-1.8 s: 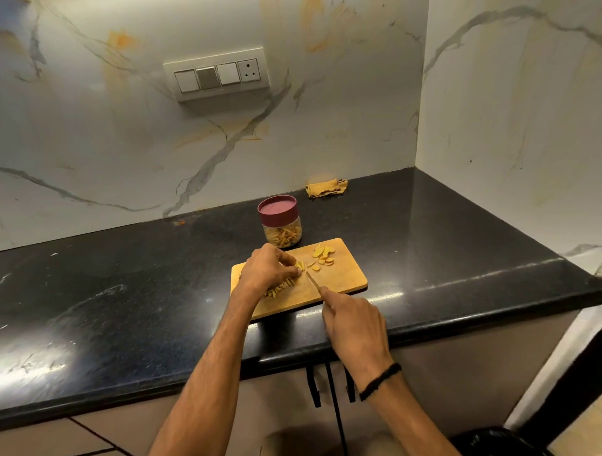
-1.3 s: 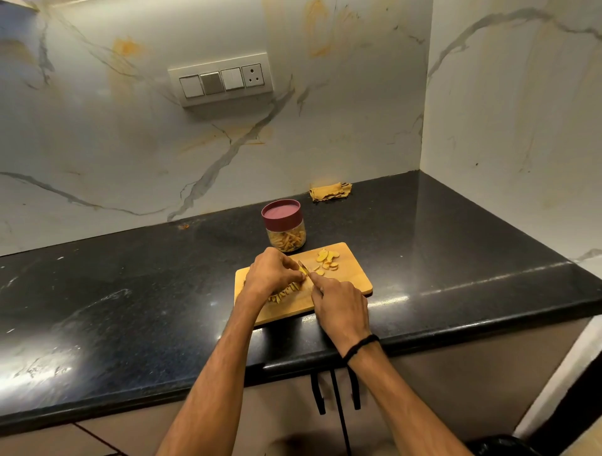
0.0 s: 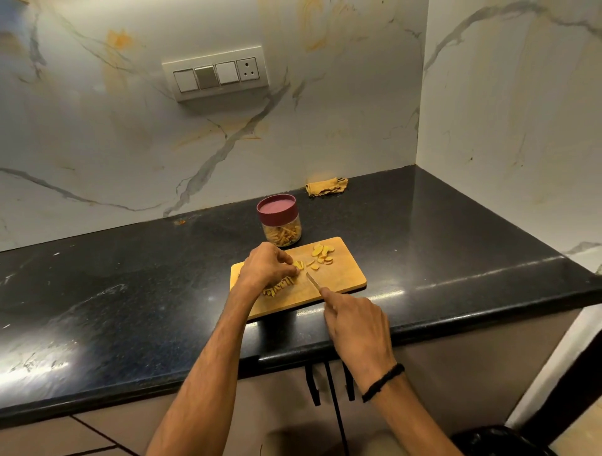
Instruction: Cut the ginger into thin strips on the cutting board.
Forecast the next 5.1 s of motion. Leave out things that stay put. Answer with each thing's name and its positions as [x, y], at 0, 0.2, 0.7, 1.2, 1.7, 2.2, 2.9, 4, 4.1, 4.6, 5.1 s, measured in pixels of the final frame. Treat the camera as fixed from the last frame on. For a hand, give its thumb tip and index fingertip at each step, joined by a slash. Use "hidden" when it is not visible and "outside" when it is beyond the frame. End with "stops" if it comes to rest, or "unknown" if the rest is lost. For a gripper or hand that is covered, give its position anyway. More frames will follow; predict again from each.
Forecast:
small knife with green handle: [320, 289] [319, 274] [313, 271] [311, 271] [304, 271] [302, 271] [309, 271] [308, 270] stops
right hand: [326, 296]/[321, 272] [323, 280]/[320, 259] [318, 275]/[315, 255] [313, 273]/[312, 253] [305, 269]/[304, 253] [305, 272]/[301, 265] [312, 277]/[311, 255] [311, 273]/[310, 252] stops

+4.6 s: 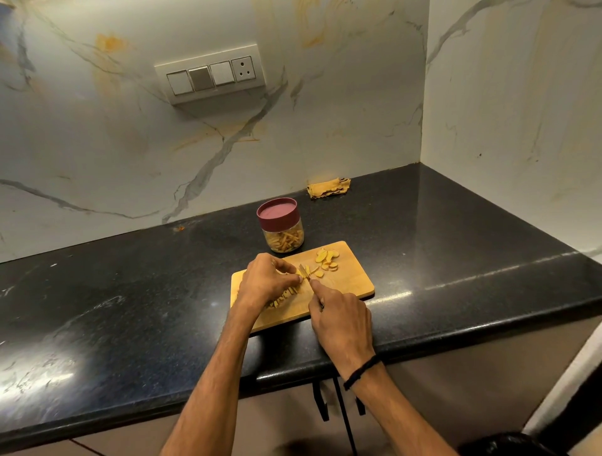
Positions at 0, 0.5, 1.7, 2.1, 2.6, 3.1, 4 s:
small knife with green handle: [310, 281] [307, 278] [316, 293] [317, 283] [319, 286] [312, 277] [302, 280]
right hand: [314, 286]/[315, 263] [312, 281]/[311, 260] [321, 299]/[317, 277] [320, 291]/[320, 267] [321, 289]/[322, 267] [312, 279]/[311, 259] [306, 288]/[303, 266]

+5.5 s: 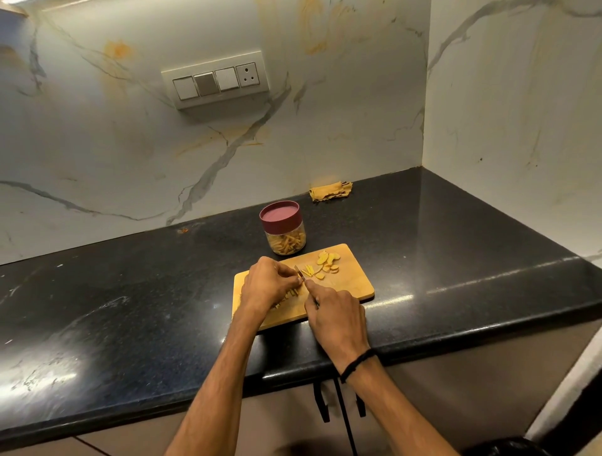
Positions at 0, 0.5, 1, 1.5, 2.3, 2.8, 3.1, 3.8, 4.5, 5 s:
small knife with green handle: [306, 282] [303, 286] [323, 296] [313, 289] [305, 283] [305, 285] [315, 298] [323, 278] [305, 288] [298, 289]
ginger slice: [303, 274] [304, 274] [302, 275] [301, 275] [303, 274] [305, 274] [304, 274] [308, 273] [293, 280] [288, 282]
left hand: [298, 278]/[297, 273] [298, 278]/[296, 274] [295, 277]/[294, 272] [293, 275]/[293, 271] [296, 275]/[295, 272] [298, 278]/[296, 275] [296, 278]/[293, 275] [300, 276]/[297, 272] [277, 264]/[278, 263] [277, 257]/[276, 254]
right hand: [308, 284]/[306, 263] [308, 294]/[303, 275] [326, 299]/[323, 277] [316, 292]/[313, 273] [307, 286]/[306, 266] [310, 293]/[306, 279] [322, 307]/[317, 287] [325, 276]/[325, 257] [309, 293]/[307, 271] [305, 294]/[302, 272]

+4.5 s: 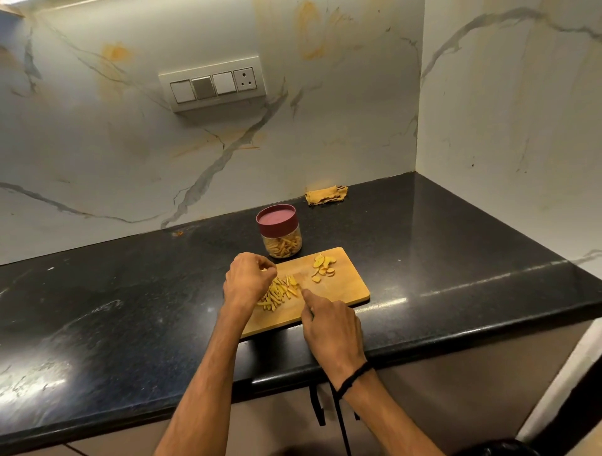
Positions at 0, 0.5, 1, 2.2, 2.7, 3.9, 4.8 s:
small knife with green handle: [302, 291] [295, 292] [353, 257] [333, 274] [335, 272] [319, 282] [306, 281]
ginger slice: hidden hidden [313, 263] [309, 266] [295, 272] stops
left hand: [273, 268]/[274, 266] [274, 260]/[273, 257] [319, 261]/[321, 246] [306, 258]/[306, 264] [290, 267]/[288, 273] [299, 277]/[290, 267] [298, 276]/[290, 271]
right hand: [306, 296]/[303, 274] [302, 297]/[299, 276] [356, 263]/[359, 251] [335, 277]/[333, 262] [335, 277]/[335, 259] [318, 283]/[316, 260] [306, 287]/[301, 274]

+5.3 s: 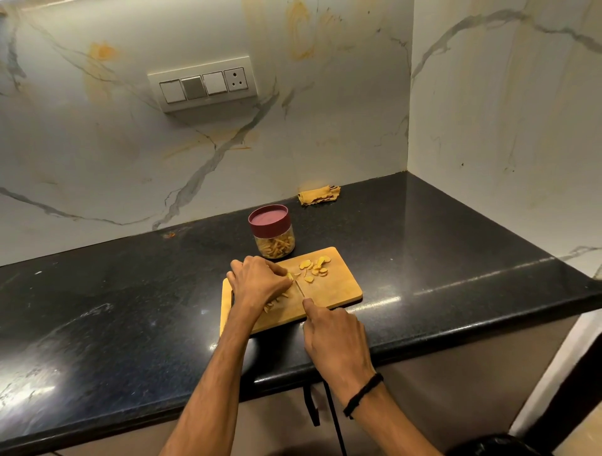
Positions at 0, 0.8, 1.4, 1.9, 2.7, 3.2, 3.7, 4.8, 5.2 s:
small knife with green handle: [304, 296] [305, 280] [301, 281] [299, 282] [295, 284] [308, 287] [295, 280] [304, 299] [311, 286]
right hand: [306, 305]/[303, 284] [304, 285]/[305, 262] [302, 283]/[301, 263] [300, 284]/[299, 265] [296, 289]/[294, 274] [309, 291]/[309, 269] [296, 283]/[295, 265] [306, 306]/[303, 283] [311, 289]/[312, 266]

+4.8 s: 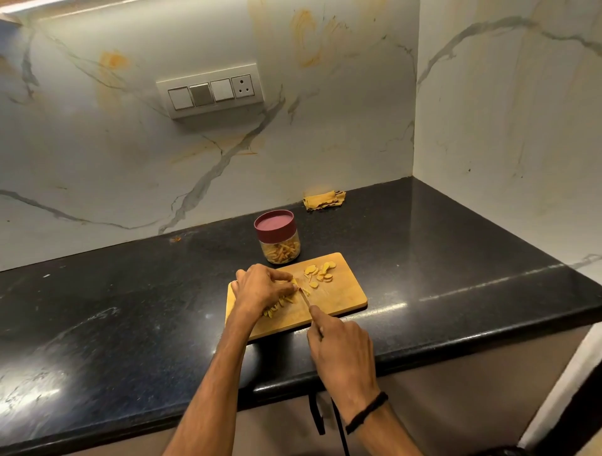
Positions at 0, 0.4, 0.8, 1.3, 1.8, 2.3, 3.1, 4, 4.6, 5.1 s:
small knife with green handle: [309, 306] [317, 293] [317, 302] [328, 303] [306, 311] [305, 288] [301, 297] [297, 287] [299, 294] [306, 293]
right hand: [312, 312]/[309, 289] [317, 295]/[318, 272] [320, 300]/[318, 283] [330, 301]/[328, 284] [305, 310]/[304, 289] [305, 286]/[305, 264] [303, 307]/[302, 288] [299, 289]/[300, 269] [302, 300]/[299, 285] [307, 297]/[306, 278]

